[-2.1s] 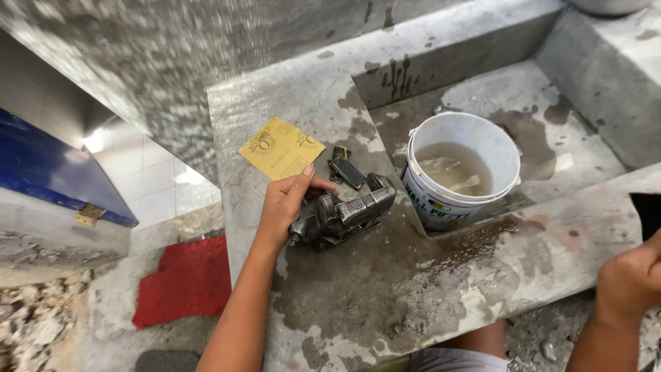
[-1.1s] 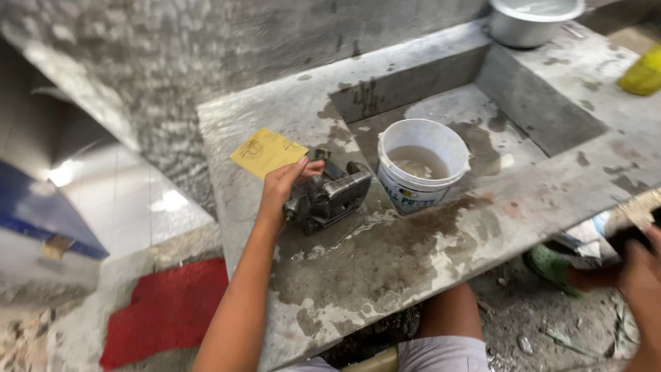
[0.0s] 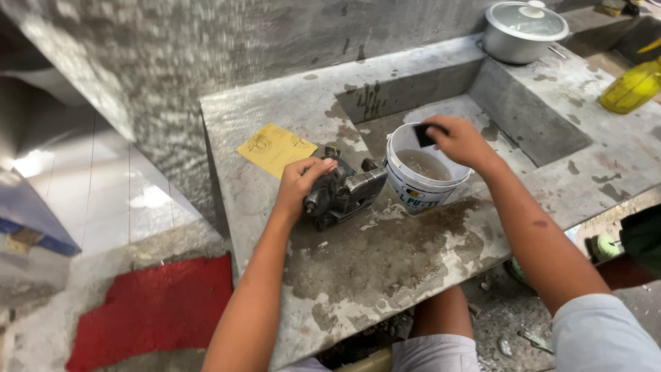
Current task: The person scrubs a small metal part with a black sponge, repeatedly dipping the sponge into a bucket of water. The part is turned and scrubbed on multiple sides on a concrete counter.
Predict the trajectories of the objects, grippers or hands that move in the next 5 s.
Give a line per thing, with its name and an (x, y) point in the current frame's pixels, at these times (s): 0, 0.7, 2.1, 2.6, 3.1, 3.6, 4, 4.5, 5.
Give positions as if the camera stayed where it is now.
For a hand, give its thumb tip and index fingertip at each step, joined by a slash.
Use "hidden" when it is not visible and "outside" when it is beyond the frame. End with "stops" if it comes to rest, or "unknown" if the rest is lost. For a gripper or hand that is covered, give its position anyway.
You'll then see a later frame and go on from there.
dark metal brake caliper: (343, 192) (337, 195) (335, 197) (336, 200) (333, 204) (342, 198) (338, 199) (341, 197) (344, 198)
black scrubbing sponge: (427, 134) (351, 159) (365, 186) (366, 172) (368, 171) (370, 169) (370, 170) (366, 171) hidden
left hand: (327, 163)/(332, 176) (317, 149)/(334, 167) (321, 156)/(335, 168) (323, 159)/(335, 171) (320, 164)/(332, 174) (325, 160)/(336, 171) (326, 161)/(336, 171) stops
right hand: (425, 135)/(420, 128) (361, 169)/(351, 147) (371, 195)/(360, 163) (386, 201)/(360, 177) (384, 215)/(359, 178) (397, 197)/(364, 172) (396, 200)/(364, 179) stops

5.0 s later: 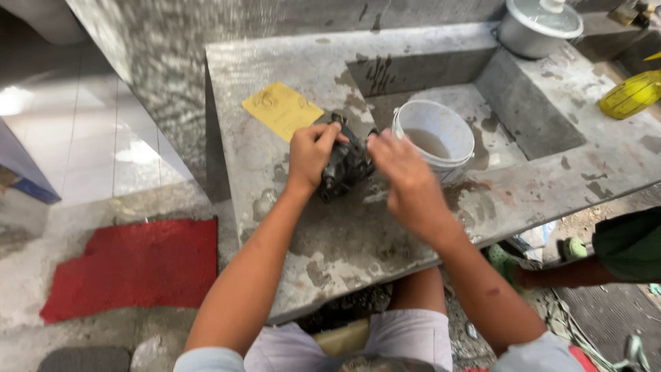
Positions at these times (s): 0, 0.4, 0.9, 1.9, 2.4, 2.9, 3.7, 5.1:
dark metal brake caliper: (345, 166) (339, 170) (333, 173) (345, 171) (344, 170) (328, 173) (331, 173) (337, 154)
left hand: (337, 125)/(343, 139) (334, 130)/(338, 141) (326, 132)/(333, 144) (333, 130)/(339, 145) (330, 131)/(336, 145) (312, 131)/(321, 144) (312, 131)/(320, 144) (307, 120)/(322, 132)
right hand: (398, 174)/(374, 145) (396, 179)/(374, 147) (401, 181)/(379, 144) (404, 177)/(376, 142) (403, 173)/(376, 140) (390, 177)/(367, 142) (398, 175)/(379, 140) (397, 117)/(384, 96)

